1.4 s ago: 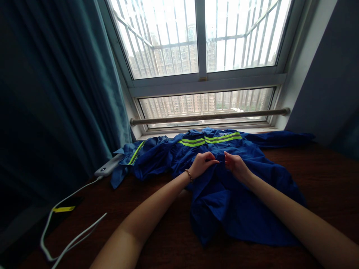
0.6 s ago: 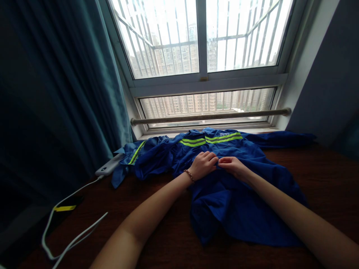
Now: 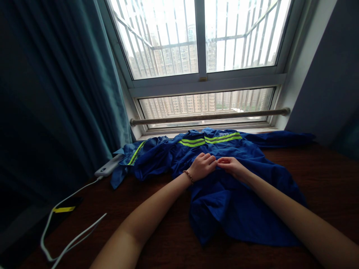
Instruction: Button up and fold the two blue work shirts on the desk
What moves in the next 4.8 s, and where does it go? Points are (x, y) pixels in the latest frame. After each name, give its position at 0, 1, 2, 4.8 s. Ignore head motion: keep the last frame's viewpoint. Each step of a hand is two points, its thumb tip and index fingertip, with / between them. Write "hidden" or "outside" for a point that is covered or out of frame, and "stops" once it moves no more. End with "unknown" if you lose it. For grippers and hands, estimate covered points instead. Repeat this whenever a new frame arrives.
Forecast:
dark blue work shirt with reflective stripes: (230, 179) (230, 179) (231, 179) (230, 217)
left hand: (217, 167)/(215, 165) (215, 164)/(211, 166) (226, 179)/(225, 156) outside/(185, 261)
right hand: (218, 165)/(217, 163) (218, 164)/(218, 159) (219, 161)/(218, 162) outside/(251, 248)

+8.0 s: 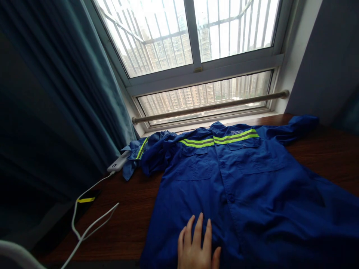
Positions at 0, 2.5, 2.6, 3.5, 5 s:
dark blue work shirt with reflective stripes: (230, 188) hidden hidden (231, 177) (232, 179)

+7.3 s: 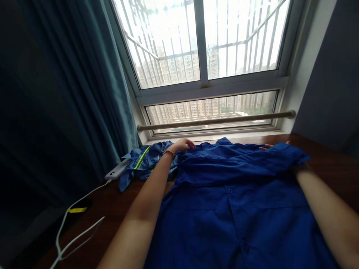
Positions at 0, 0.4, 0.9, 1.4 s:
left hand: (195, 149)/(198, 146) (187, 156)/(185, 156) (177, 148)/(178, 151) (183, 149)/(182, 142)
right hand: (274, 143)/(264, 145) (288, 155)/(278, 147) (273, 157)/(268, 152) (270, 151)/(270, 149)

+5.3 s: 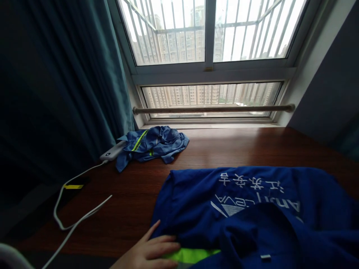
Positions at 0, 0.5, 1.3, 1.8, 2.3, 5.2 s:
dark blue work shirt with reflective stripes: (252, 217) (245, 176) (255, 183) (253, 181) (254, 182) (311, 158)
left hand: outside/(180, 265) (184, 178)/(192, 174) (196, 207)/(202, 179) (225, 183)/(220, 185) (229, 186)/(232, 170) (215, 186)/(216, 175)

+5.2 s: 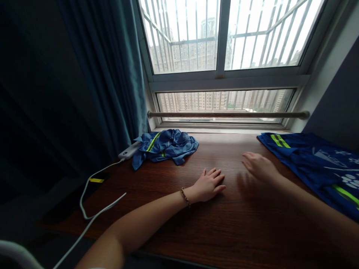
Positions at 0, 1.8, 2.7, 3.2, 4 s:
light blue work shirt with reflective stripes: (165, 146) (237, 164) (225, 163) (223, 161) (210, 157)
left hand: (226, 189)/(227, 178) (199, 162)/(194, 157) (199, 158)/(198, 150) (225, 199)/(218, 186) (187, 140)/(186, 144)
right hand: (246, 162)/(244, 159) (277, 149)/(278, 148) (261, 151)/(258, 152) (256, 165)/(257, 167) (247, 159)/(245, 155)

